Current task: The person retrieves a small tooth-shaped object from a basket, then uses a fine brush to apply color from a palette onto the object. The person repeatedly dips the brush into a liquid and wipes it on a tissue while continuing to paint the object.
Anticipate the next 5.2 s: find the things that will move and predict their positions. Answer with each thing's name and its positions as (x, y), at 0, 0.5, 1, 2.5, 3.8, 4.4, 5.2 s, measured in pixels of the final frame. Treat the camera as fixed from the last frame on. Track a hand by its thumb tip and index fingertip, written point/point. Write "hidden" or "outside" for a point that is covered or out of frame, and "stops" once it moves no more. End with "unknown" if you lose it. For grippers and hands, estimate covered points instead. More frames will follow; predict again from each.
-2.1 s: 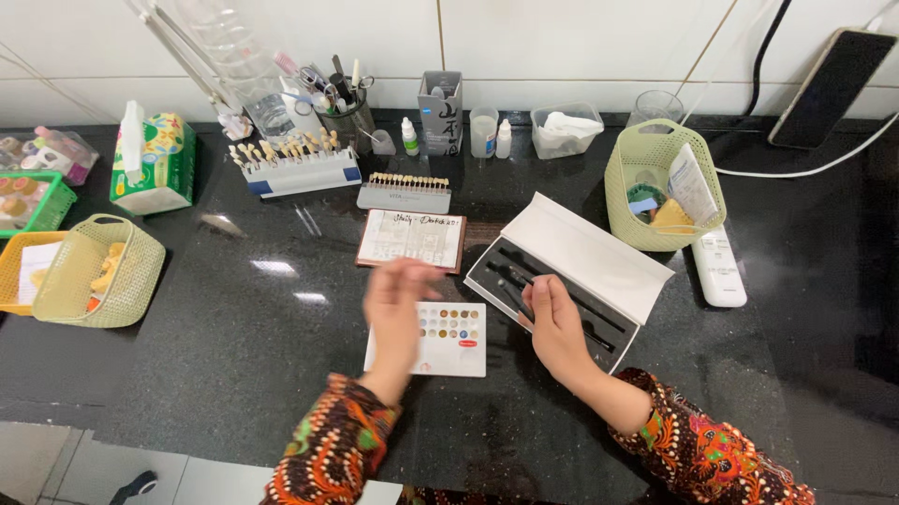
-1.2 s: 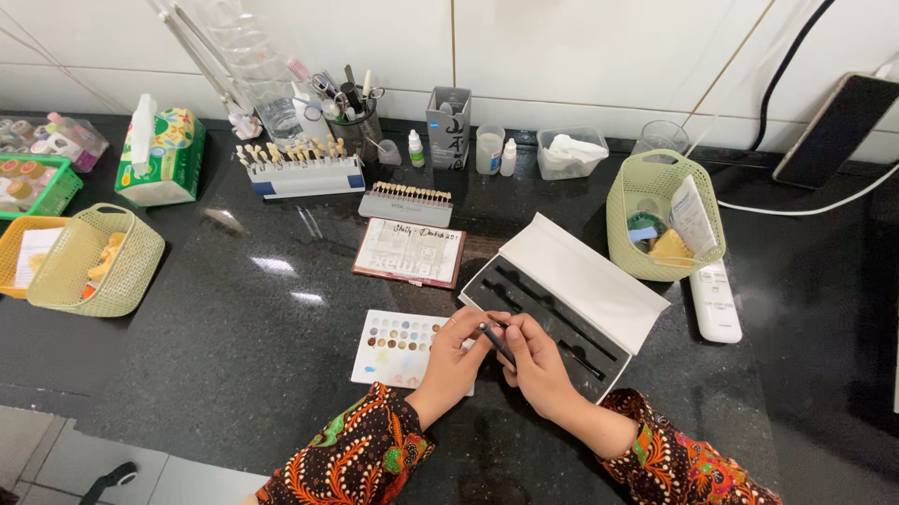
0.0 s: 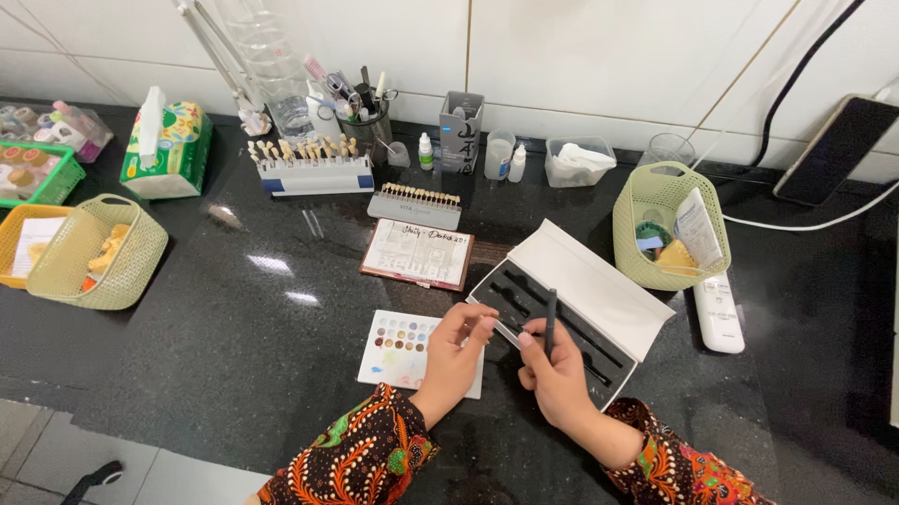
dark brush handle: (551, 323) (644, 260) (657, 122) (697, 102) (657, 144) (667, 138) (670, 110)
fine black brush tip: (511, 337) (588, 260) hidden (675, 134) hidden hidden (657, 135)
clear glass beaker: (669, 151) (669, 151) (669, 151) (669, 151) (669, 151) (669, 151) (652, 138)
right hand: (527, 338)/(527, 332) (614, 271)/(615, 263) (670, 138)/(679, 133) (685, 129)/(698, 126) (672, 164)/(684, 154) (669, 161)/(680, 156) (664, 129)/(675, 130)

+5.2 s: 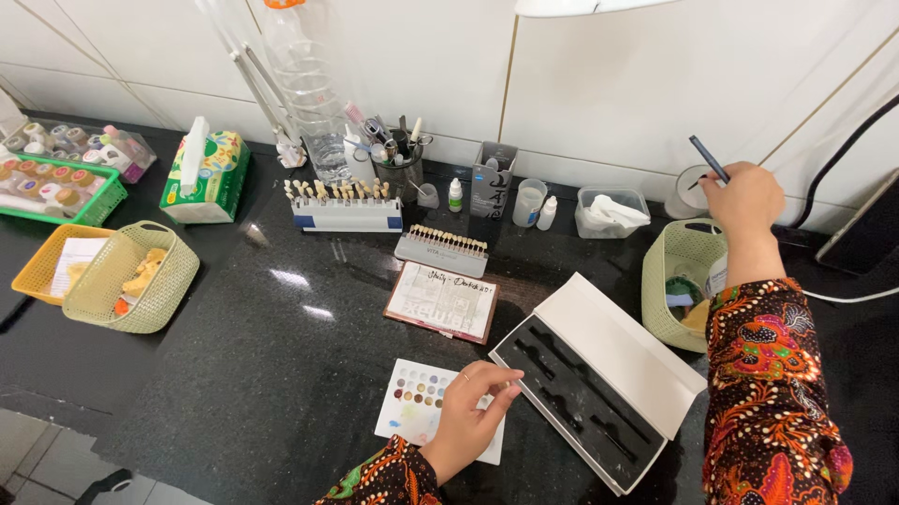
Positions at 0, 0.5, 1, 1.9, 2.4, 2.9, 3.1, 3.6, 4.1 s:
dark brush handle: (711, 161) (696, 161) (536, 333) (506, 363) (618, 224) (691, 154) (677, 174) (669, 187) (690, 172)
fine black brush tip: (695, 185) (688, 168) hidden hidden hidden hidden hidden hidden (677, 202)
clear glass beaker: (691, 192) (683, 185) (524, 335) (502, 353) (580, 239) (686, 184) (672, 200) (656, 215) (665, 213)
left hand: (516, 388)/(518, 376) (508, 383)/(514, 375) (462, 341)/(486, 366) (470, 341)/(498, 339) (465, 340)/(482, 345) (467, 338)/(475, 346) (465, 337)/(474, 344) (459, 337)/(473, 340) (456, 335)/(469, 349)
right hand: (703, 181)/(715, 182) (694, 171)/(705, 172) (541, 325)/(534, 305) (529, 369)/(520, 351) (605, 240)/(605, 222) (694, 177)/(709, 173) (683, 196)/(698, 187) (665, 213)/(691, 209) (683, 198)/(701, 196)

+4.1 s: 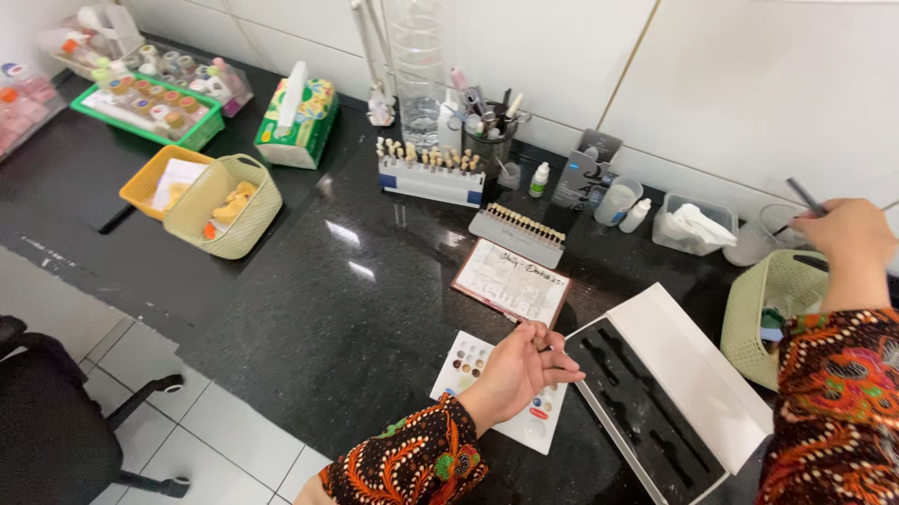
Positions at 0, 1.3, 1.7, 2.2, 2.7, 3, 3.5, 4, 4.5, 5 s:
dark brush handle: (808, 198) (667, 350) (538, 408) (640, 457) outside outside outside outside outside outside
fine black brush tip: (784, 227) hidden (502, 413) (583, 446) outside outside outside outside outside outside
white tissue sheet: (292, 95) (301, 92) (283, 86) (348, 113) (662, 472) (625, 499) outside outside outside outside
left hand: (530, 321)/(543, 338) (312, 126)/(293, 113) (260, 92)/(242, 77) (371, 142)/(341, 141) (587, 435)/(570, 424) (581, 442)/(568, 432) outside outside/(603, 496) outside outside
right hand: (793, 225)/(814, 225) (629, 364)/(630, 350) (518, 421)/(518, 400) (605, 466)/(603, 445) outside outside outside outside outside outside

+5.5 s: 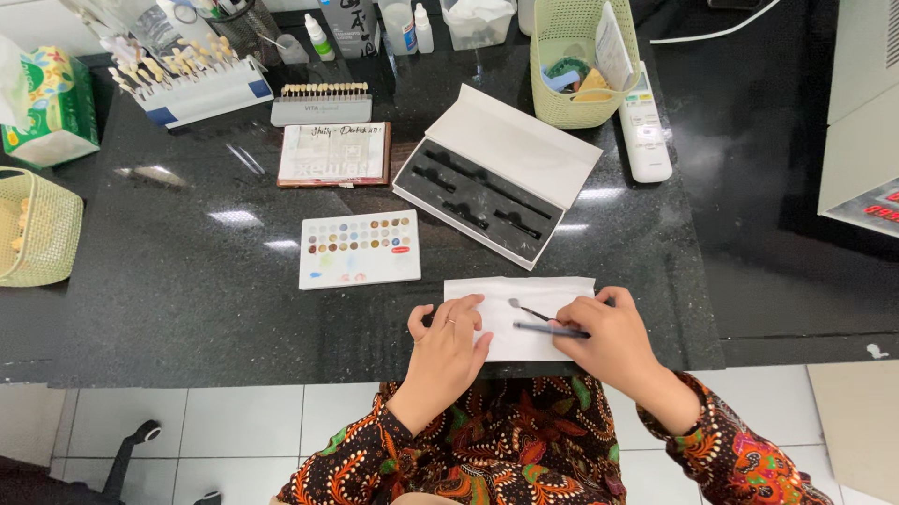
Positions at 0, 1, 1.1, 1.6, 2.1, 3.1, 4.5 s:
dark brush handle: (551, 330) (561, 312) (563, 313) (569, 303) (563, 304) (564, 306) (549, 280)
left hand: (487, 337)/(476, 327) (478, 327)/(463, 314) (478, 328)/(463, 315) (480, 328)/(463, 319) (480, 331)/(463, 319) (493, 325)/(483, 306) (491, 314)/(480, 277)
right hand: (555, 332)/(564, 327) (564, 327)/(568, 313) (565, 328)/(569, 313) (563, 322)/(569, 311) (564, 319)/(572, 307) (565, 323)/(571, 309) (565, 289)/(557, 279)

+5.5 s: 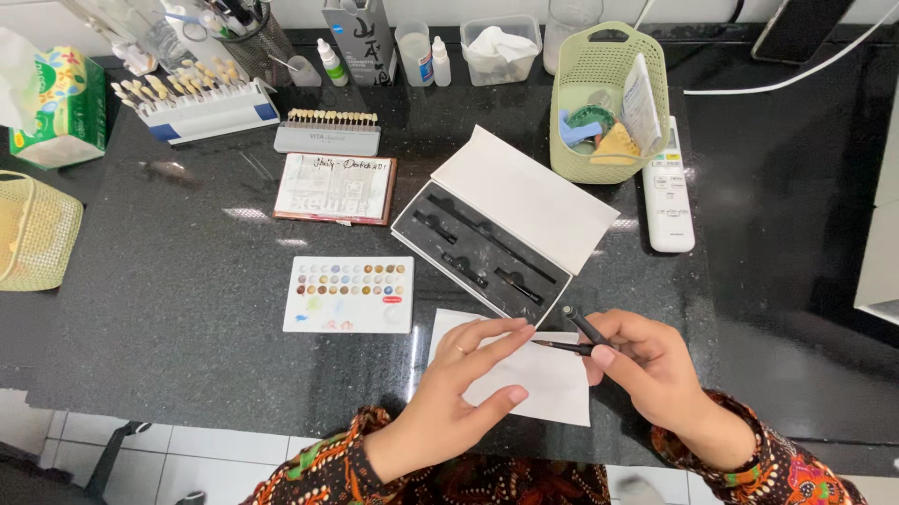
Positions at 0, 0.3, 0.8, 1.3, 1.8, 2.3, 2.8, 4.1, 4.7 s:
dark brush handle: (590, 330) (573, 325) (537, 300) (566, 303) (586, 307) (554, 320) (543, 319) (551, 316) (556, 319)
fine black brush tip: (563, 346) (549, 344) (515, 315) (483, 286) (483, 287) (485, 289) (495, 293) (500, 291) (505, 290)
left hand: (519, 396)/(526, 335) (543, 381)/(550, 336) (520, 321)/(526, 318) (484, 291)/(497, 279) (486, 293)/(500, 281) (483, 291)/(499, 282) (498, 302)/(508, 282) (471, 282)/(484, 270) (487, 293)/(495, 269)
right hand: (598, 352)/(583, 349) (581, 349)/(566, 344) (549, 325)/(534, 326) (563, 315)/(552, 296) (588, 314)/(594, 303) (545, 324)/(538, 298) (538, 325)/(533, 297) (542, 321)/(537, 299) (546, 322)/(540, 300)

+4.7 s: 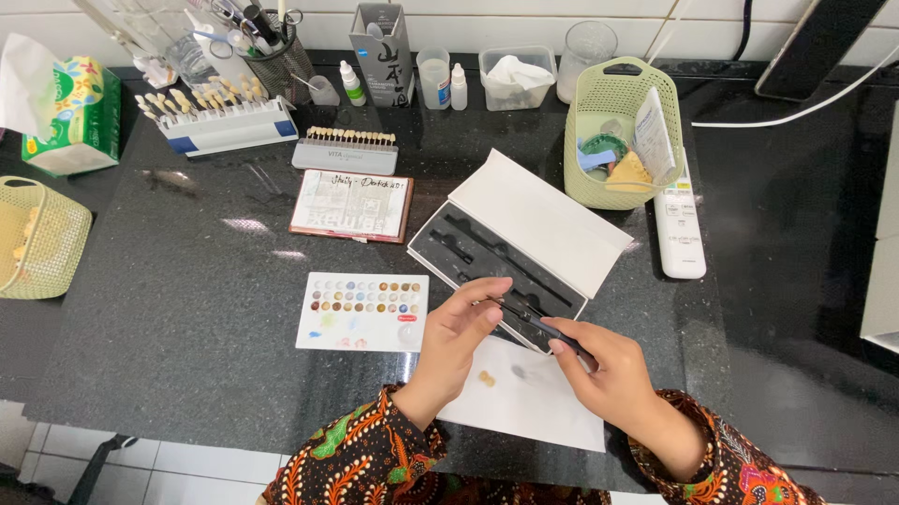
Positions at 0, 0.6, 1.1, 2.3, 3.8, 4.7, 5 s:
dark brush handle: (565, 341) (563, 345) (562, 342) (601, 335) (601, 334) (608, 340) (589, 363)
fine black brush tip: (514, 311) (509, 312) (508, 309) (544, 340) (532, 345) (586, 251) (551, 274)
small tooth-shaped dental crown: (486, 377) (486, 377) (486, 377) (486, 377) (486, 377) (473, 340) (469, 327)
left hand: (497, 314)/(505, 290) (482, 303)/(493, 296) (482, 305)/(466, 266) (420, 282)/(452, 285) (499, 321)/(496, 313) (493, 369)/(490, 363) (466, 325)/(483, 324)
right hand: (554, 344)/(548, 322) (552, 347)/(548, 325) (553, 344)/(547, 324) (581, 346)/(572, 334) (565, 341)/(572, 335) (571, 355)/(586, 328) (567, 374)/(571, 352)

